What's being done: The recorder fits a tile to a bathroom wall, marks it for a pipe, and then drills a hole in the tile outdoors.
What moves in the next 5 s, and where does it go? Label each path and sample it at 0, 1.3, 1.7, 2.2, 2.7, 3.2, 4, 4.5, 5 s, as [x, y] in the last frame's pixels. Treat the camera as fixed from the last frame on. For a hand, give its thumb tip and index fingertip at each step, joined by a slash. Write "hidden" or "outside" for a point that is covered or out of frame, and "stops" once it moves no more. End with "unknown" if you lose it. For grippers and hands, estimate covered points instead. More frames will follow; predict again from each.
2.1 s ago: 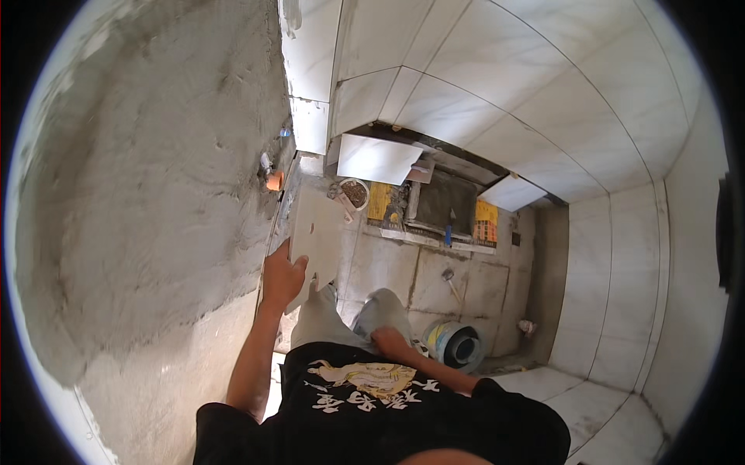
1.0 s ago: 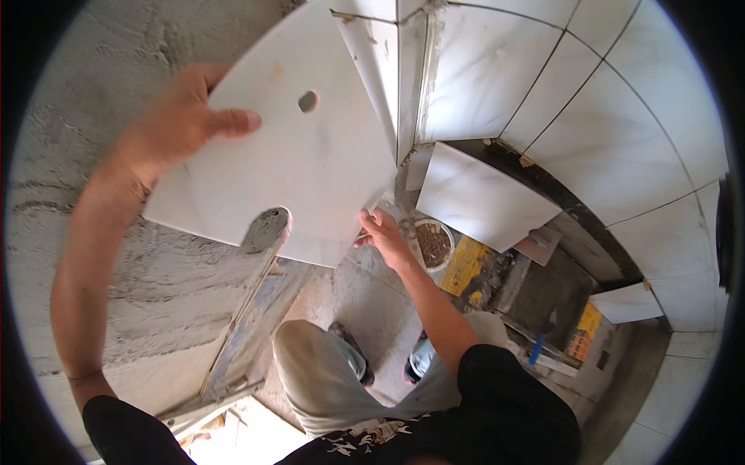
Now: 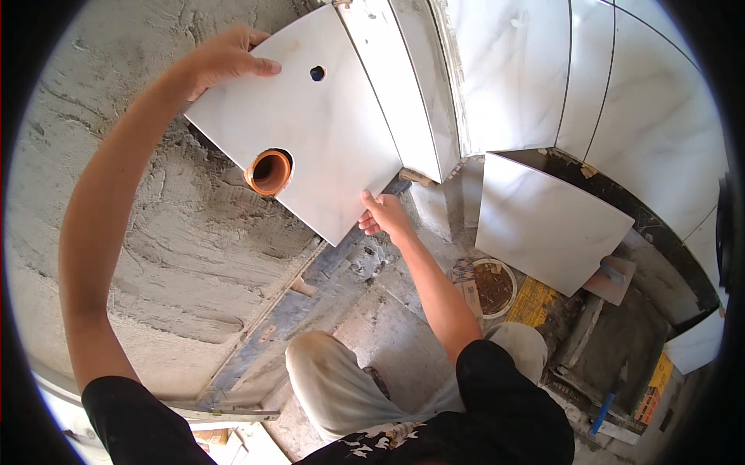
white tile with hole and notch: [309, 126] [303, 125] [304, 126] [307, 137] [307, 127] [305, 124] [300, 125] [290, 133] [300, 126]
left hand: [278, 73]/[286, 62] [257, 60]/[247, 52] [258, 62]/[260, 43] [261, 58]/[268, 40] [252, 56]/[262, 37] [254, 58]/[259, 42] [236, 65]/[237, 45] [211, 67]/[206, 54] [248, 71]/[224, 56]
right hand: [361, 190]/[364, 210] [358, 187]/[362, 212] [348, 199]/[360, 214] [350, 196]/[359, 212] [354, 190]/[377, 187] [316, 243]/[354, 198] [316, 243]/[349, 204] [310, 244]/[342, 206] [318, 244]/[348, 208]

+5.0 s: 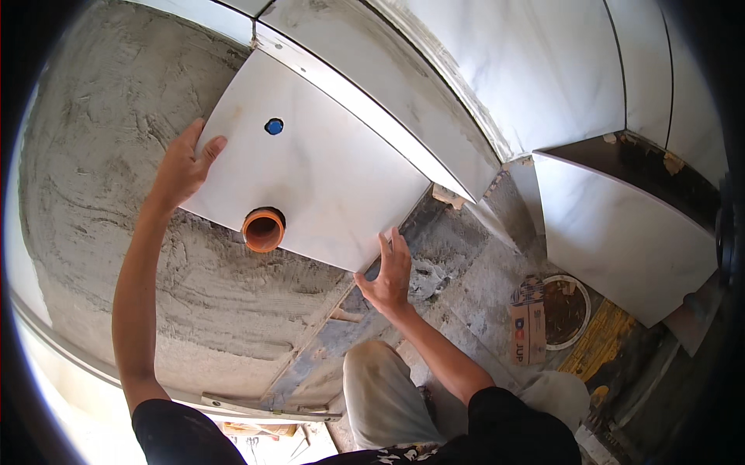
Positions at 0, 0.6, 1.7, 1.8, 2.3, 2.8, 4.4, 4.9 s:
left hand: [224, 139]/[208, 125] [229, 131]/[215, 135] [241, 123]/[229, 110] [238, 123]/[225, 114] [216, 120]/[207, 130] [218, 123]/[211, 138] [242, 132]/[227, 117] [232, 144]/[212, 142]

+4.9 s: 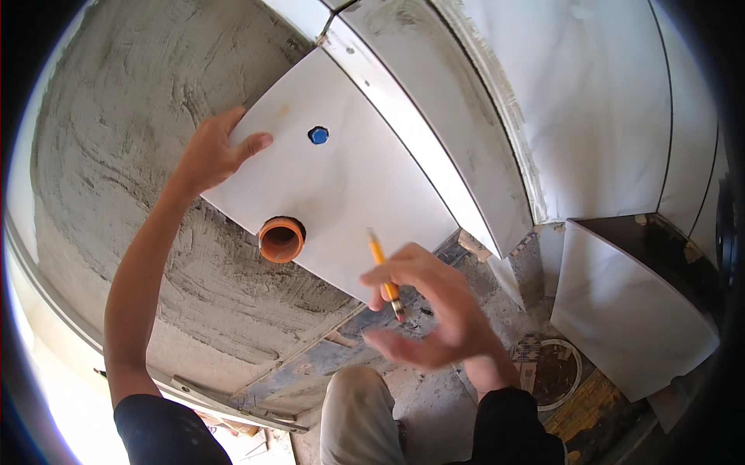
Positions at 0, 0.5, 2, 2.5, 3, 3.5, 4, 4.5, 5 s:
yellow pencil: [385, 273] [379, 172] [360, 158] [359, 152] [359, 156] [358, 158] [355, 158] [345, 154] [358, 163]
left hand: [275, 137]/[253, 128] [282, 133]/[256, 125] [285, 131]/[264, 121] [284, 132]/[265, 121] [285, 131]/[266, 121] [285, 131]/[268, 119] [284, 131]/[266, 120] [285, 131]/[268, 119] [283, 132]/[262, 121]
right hand: [377, 322]/[374, 285] [362, 168]/[369, 156] [346, 153]/[346, 144] [347, 146]/[348, 137] [348, 147]/[348, 140] [346, 152]/[344, 144] [345, 151]/[343, 144] [329, 150]/[331, 143] [340, 159]/[341, 153]

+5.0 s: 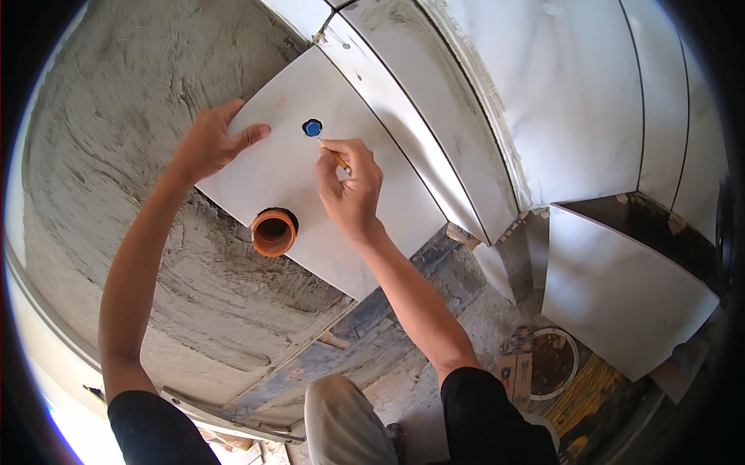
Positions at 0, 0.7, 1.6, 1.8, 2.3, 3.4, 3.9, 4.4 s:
white tile with hole and notch: [311, 174] [328, 179] [290, 293] [242, 384] [146, 448] hidden hidden hidden
yellow pencil: [339, 159] [421, 253] [447, 348] [454, 381] hidden hidden hidden hidden
left hand: [267, 131]/[246, 123] [275, 133]/[259, 123] [169, 290]/[193, 274] [104, 349]/[143, 342] unknown
right hand: [321, 156]/[322, 149] [391, 255]/[414, 240] [440, 335]/[430, 336] [444, 394]/[434, 401] [272, 406]/[302, 416] unknown

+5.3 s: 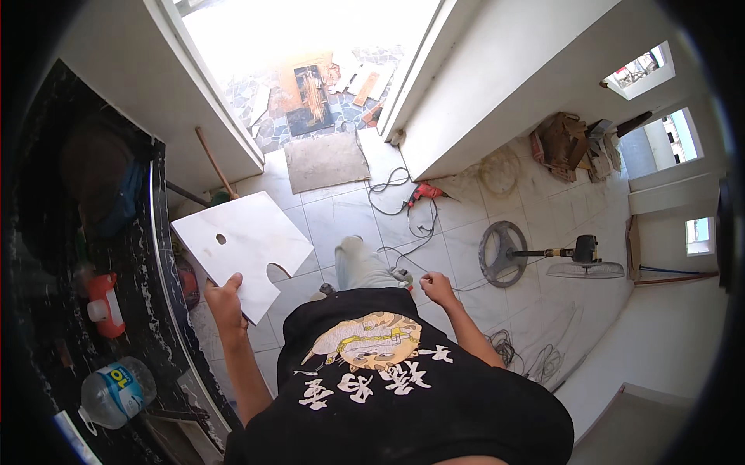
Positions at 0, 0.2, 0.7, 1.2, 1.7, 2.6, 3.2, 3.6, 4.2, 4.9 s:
white tile with hole and notch: [244, 246] [253, 167] [270, 83] [293, 69] [294, 85] [305, 77] [302, 83] stops
red electric drill: [426, 192] [426, 192] [426, 192] [426, 192] [426, 192] [417, 178] [410, 167] [350, 90] [329, 83] [327, 94]
left hand: [236, 275]/[226, 262] [238, 187]/[231, 177] [258, 87]/[255, 88] [283, 70]/[282, 71] [284, 76]/[287, 75] [299, 65]/[303, 58] [302, 64]/[303, 56] [298, 64]/[302, 56] [300, 64]/[300, 58] [300, 68]/[300, 62]
right hand: [420, 285]/[421, 285] [363, 219]/[363, 213] [338, 176]/[338, 178] [262, 133]/[269, 141] [377, 142]/[375, 145] [429, 211]/[448, 210] [411, 179]/[419, 179] [361, 100]/[361, 96] [332, 96]/[331, 91] [326, 109]/[326, 105]

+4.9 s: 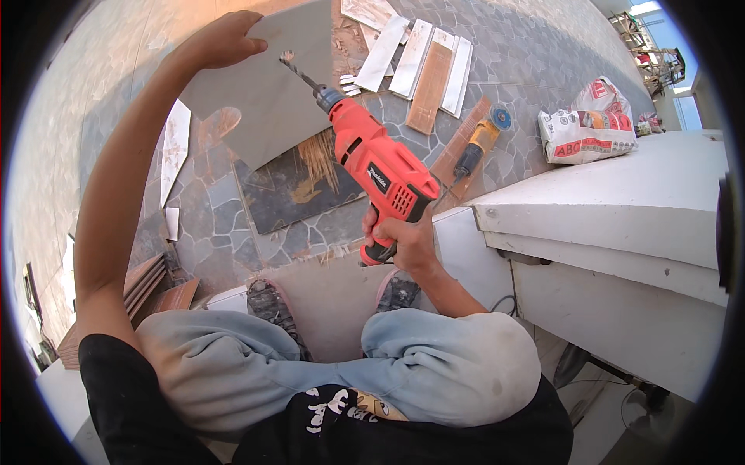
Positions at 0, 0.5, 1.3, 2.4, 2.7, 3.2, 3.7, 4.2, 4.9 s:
left hand: [259, 43]/[260, 22] [259, 44]/[260, 28] [256, 43]/[258, 27] [250, 32]/[244, 18] [248, 39]/[243, 26] [254, 42]/[259, 27] stops
right hand: [380, 227]/[374, 205] [374, 236]/[371, 211] [378, 244]/[370, 213] [375, 229]/[367, 199] [381, 233]/[373, 204] [381, 230]/[372, 200] [386, 228]/[376, 199] [386, 228]/[377, 203] [393, 232]/[380, 194]

